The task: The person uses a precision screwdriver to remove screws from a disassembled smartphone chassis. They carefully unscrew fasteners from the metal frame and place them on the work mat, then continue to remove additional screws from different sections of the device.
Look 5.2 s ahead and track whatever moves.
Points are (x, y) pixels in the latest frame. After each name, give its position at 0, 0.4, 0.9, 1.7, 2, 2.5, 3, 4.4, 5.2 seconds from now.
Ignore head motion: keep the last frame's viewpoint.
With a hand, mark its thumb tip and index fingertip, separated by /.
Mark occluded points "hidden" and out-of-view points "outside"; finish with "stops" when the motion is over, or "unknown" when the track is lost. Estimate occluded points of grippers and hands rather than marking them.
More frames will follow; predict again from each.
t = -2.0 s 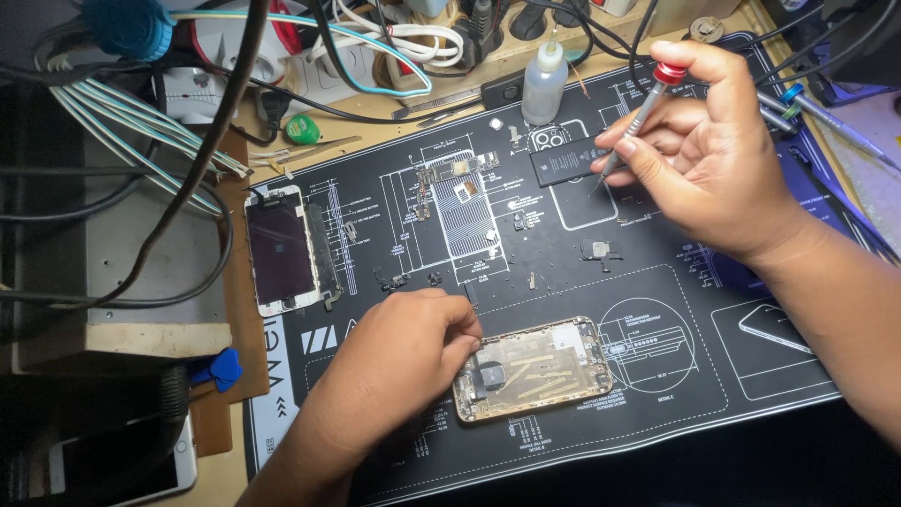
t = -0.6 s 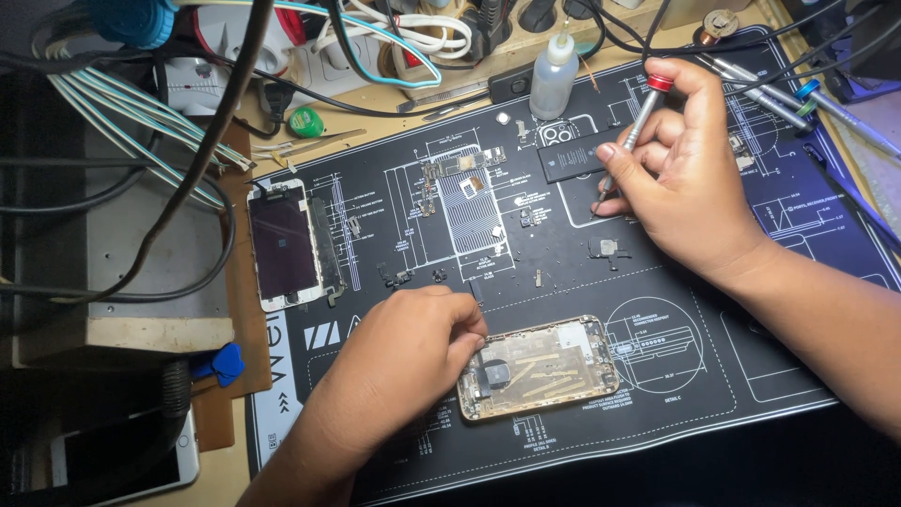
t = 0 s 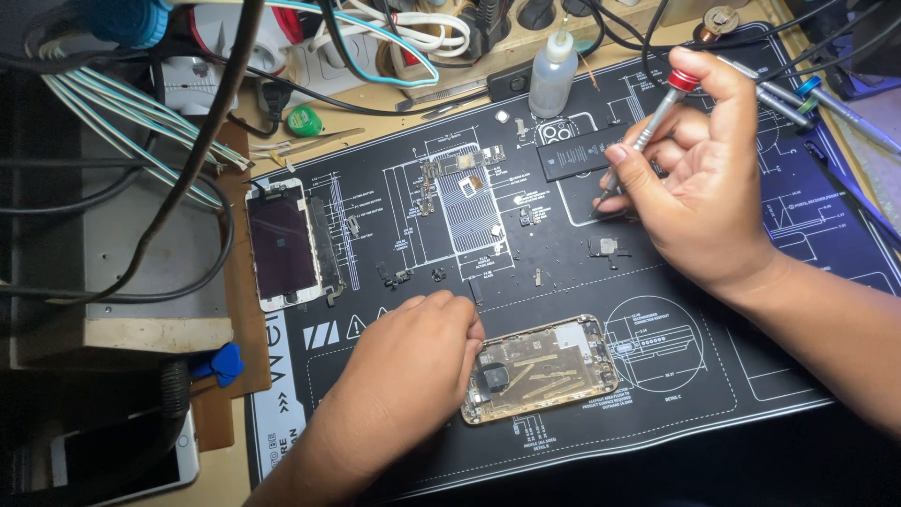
silver precision screwdriver with red cap: (645, 135) (631, 208) (607, 314) (542, 347) (540, 306) (533, 324) (467, 366) (417, 372) (411, 372)
gold metal smartphone chassis: (538, 369) (530, 362) (514, 366) (458, 378) (425, 385) (432, 375) (440, 359) (434, 363) (434, 363)
left hand: (471, 337)/(468, 348) (460, 335)/(467, 336) (432, 346)/(467, 353) (383, 359)/(394, 375) (362, 359)/(360, 379) (360, 356)/(357, 374) (353, 374)/(370, 375) (350, 367)/(358, 383) (365, 371)/(362, 387)
right hand: (613, 154)/(675, 66) (598, 234)/(619, 179) (574, 332)/(584, 313) (540, 356)/(499, 326) (554, 320)/(522, 290) (544, 336)/(507, 307) (531, 381)/(480, 357) (480, 405)/(433, 365) (476, 406)/(427, 365)

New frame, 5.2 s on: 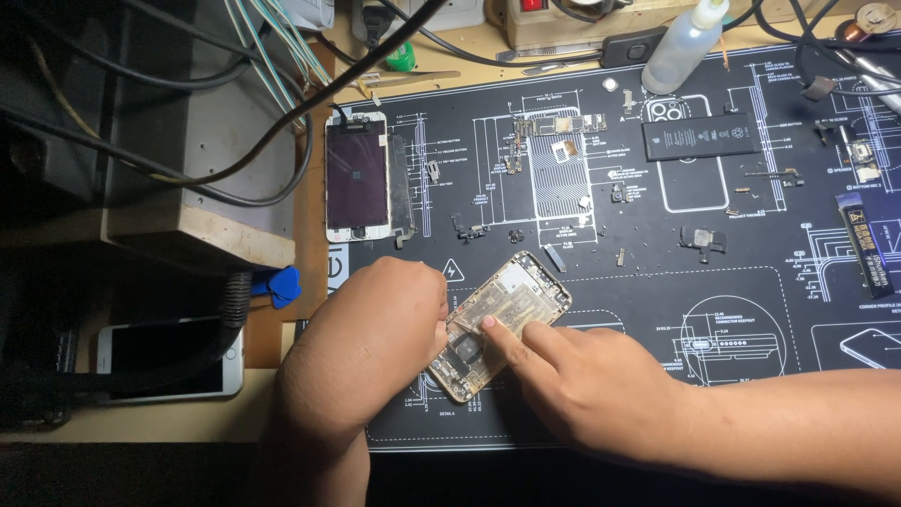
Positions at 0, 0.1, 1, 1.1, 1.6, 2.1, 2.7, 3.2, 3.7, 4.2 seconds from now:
silver precision screwdriver with red cap: (470, 330) (471, 329) (481, 321) (484, 319) (483, 313) (482, 314) (482, 318) (472, 328) (471, 328) (475, 321)
left hand: (424, 320)/(418, 336) (428, 326)/(419, 339) (429, 318)/(430, 329) stops
right hand: (531, 376)/(490, 325) (531, 375)/(490, 324) (543, 362)/(499, 319) (539, 357)/(501, 312) (528, 352)/(496, 304) (532, 356)/(496, 307) (535, 360)/(498, 313) (528, 375)/(492, 323) (529, 374)/(493, 324) (542, 365)/(494, 323)

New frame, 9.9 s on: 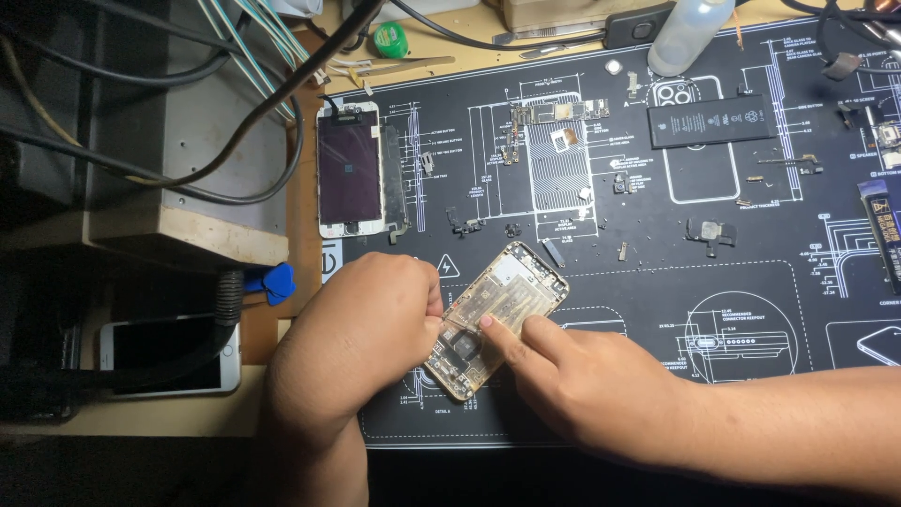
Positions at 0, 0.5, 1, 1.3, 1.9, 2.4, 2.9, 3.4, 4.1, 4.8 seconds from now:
right hand: (526, 375)/(488, 325) (532, 374)/(487, 324) (536, 373)/(487, 324) (537, 373)/(489, 321) (541, 377)/(490, 322) (530, 375)/(494, 325) (529, 376)/(492, 324) (530, 376)/(492, 327) (546, 369)/(481, 326) (541, 375)/(486, 327)

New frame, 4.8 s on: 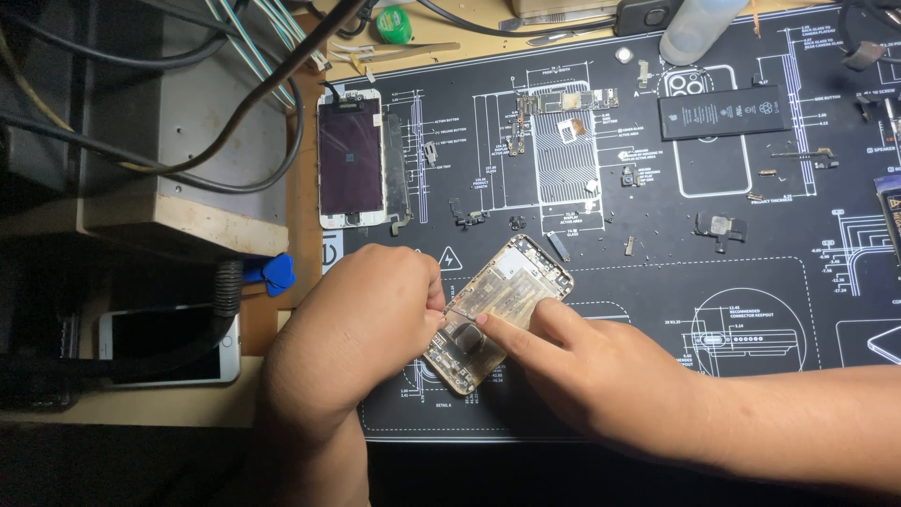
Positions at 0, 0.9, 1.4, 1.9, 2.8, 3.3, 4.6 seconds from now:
right hand: (544, 370)/(489, 322) (532, 374)/(487, 322) (533, 373)/(486, 322) (527, 376)/(484, 329) (526, 376)/(489, 339) (524, 376)/(487, 335) (533, 380)/(483, 346)

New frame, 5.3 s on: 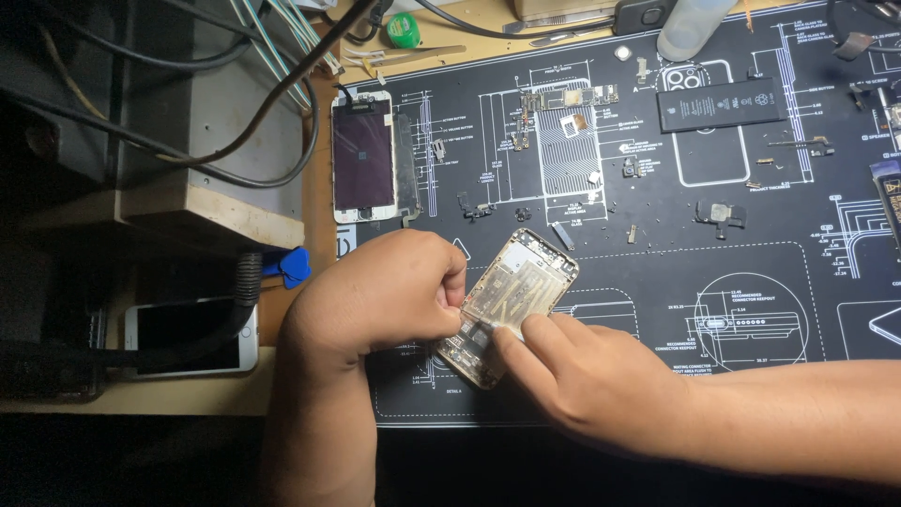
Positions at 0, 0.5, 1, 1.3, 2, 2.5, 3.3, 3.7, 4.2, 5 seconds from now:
silver precision screwdriver with red cap: (481, 323) (486, 324) (480, 336) (483, 340) (481, 342) (476, 345) stops
gold metal smartphone chassis: (507, 308) (507, 307) (499, 321) (500, 321) (494, 320) stops
left hand: (433, 307)/(442, 316) (437, 313)/(446, 317) (435, 324)/(437, 332) (437, 319)/(435, 330) (463, 313)/(433, 341) (467, 313)/(443, 335) (457, 318)/(441, 337) (446, 322)/(441, 349) (444, 350)/(443, 336) (457, 322)/(443, 337)
right hand: (534, 355)/(504, 331) (528, 345)/(527, 347) (514, 370)/(506, 345) (518, 367)/(523, 356) (516, 364)/(526, 365) (511, 371)/(497, 349) (509, 354)/(503, 350) (510, 350)/(503, 350) (504, 365)/(496, 350) (507, 361)/(491, 339)

